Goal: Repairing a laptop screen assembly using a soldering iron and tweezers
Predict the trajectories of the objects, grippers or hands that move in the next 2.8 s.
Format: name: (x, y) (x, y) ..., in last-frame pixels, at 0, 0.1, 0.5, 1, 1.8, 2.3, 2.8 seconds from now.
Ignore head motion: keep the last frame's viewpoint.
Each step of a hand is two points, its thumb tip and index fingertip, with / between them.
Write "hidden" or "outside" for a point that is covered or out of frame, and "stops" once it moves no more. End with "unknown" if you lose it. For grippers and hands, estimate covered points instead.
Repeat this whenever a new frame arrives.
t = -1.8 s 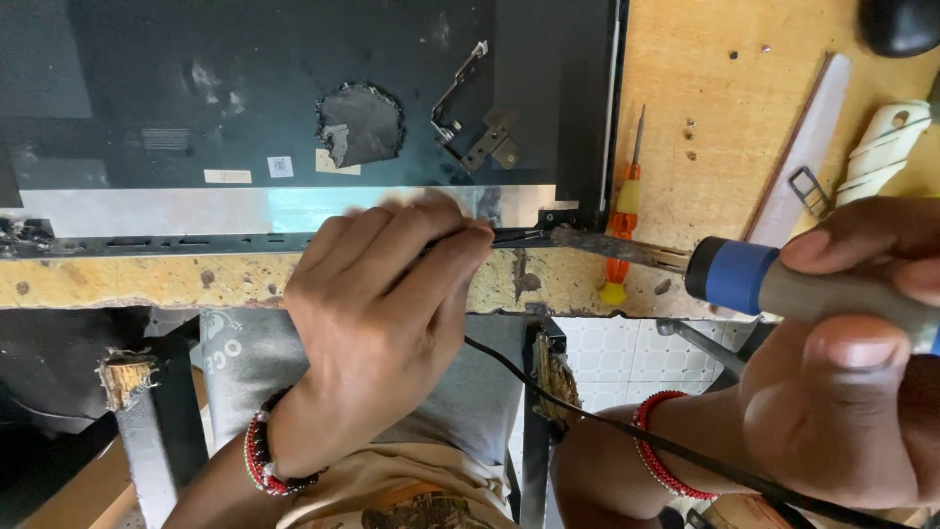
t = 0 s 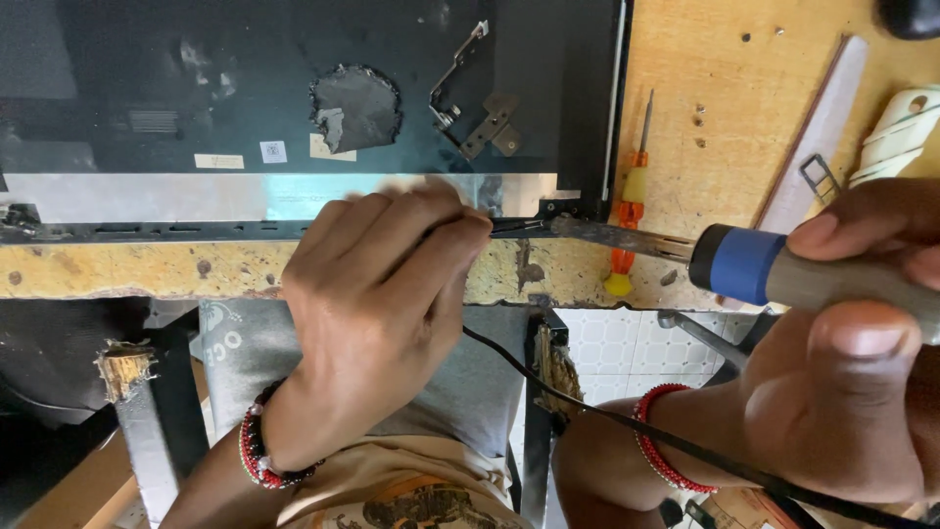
blue and grey soldering iron: hidden (737, 264) (737, 264) (735, 262) (754, 260) (741, 255) (856, 253)
metal tweezers: (496, 226) (496, 226) (495, 225) (493, 225) (481, 211) (478, 212) (194, 75)
left hand: (468, 213)/(483, 233) (469, 214)/(484, 232) (470, 216)/(482, 230) (474, 215)/(480, 229) (464, 231)/(465, 210) (463, 231)/(466, 209) (174, 81)/(184, 70)

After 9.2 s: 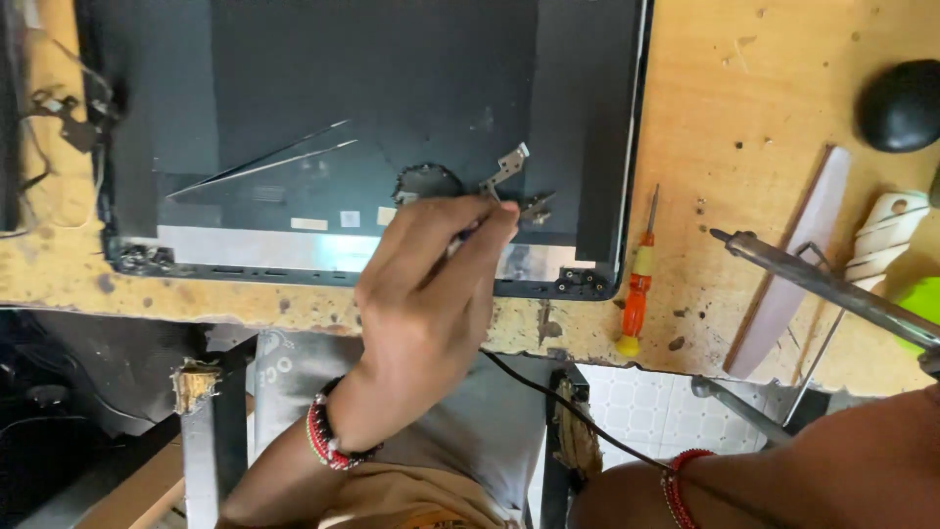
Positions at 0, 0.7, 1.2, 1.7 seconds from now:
blue and grey soldering iron: hidden (886, 367) (714, 346) (701, 329)
metal tweezers: (264, 162) (285, 179) (504, 291) (505, 284)
metal laptop hinge: (511, 190) (474, 166) stops
left hand: (486, 225)/(512, 213) (250, 189)/(281, 176) (499, 286)/(496, 284) (492, 282)/(495, 283)

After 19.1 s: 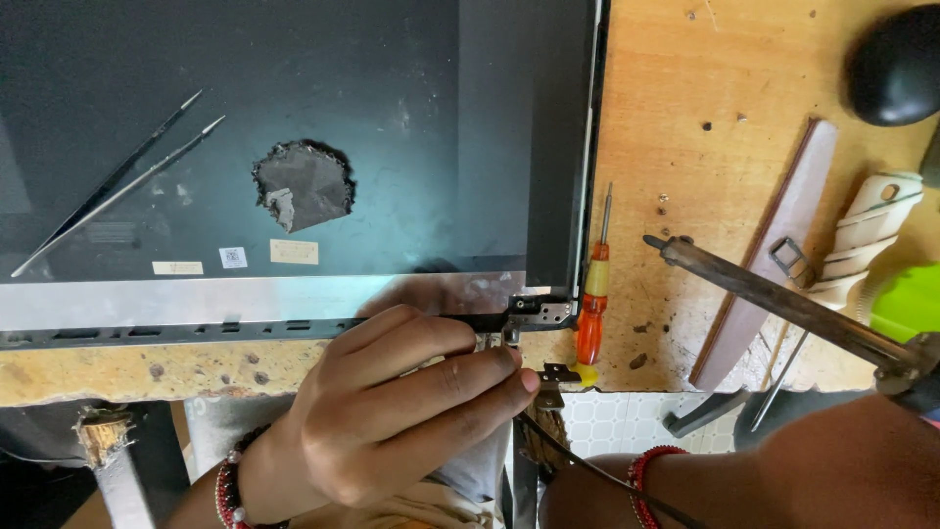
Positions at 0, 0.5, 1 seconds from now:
blue and grey soldering iron: (867, 345) (892, 368) outside
metal laptop hinge: (524, 345) (487, 323) (407, 242)
left hand: (524, 400)/(521, 383) (496, 384)/(487, 363) (376, 301)/(443, 285)

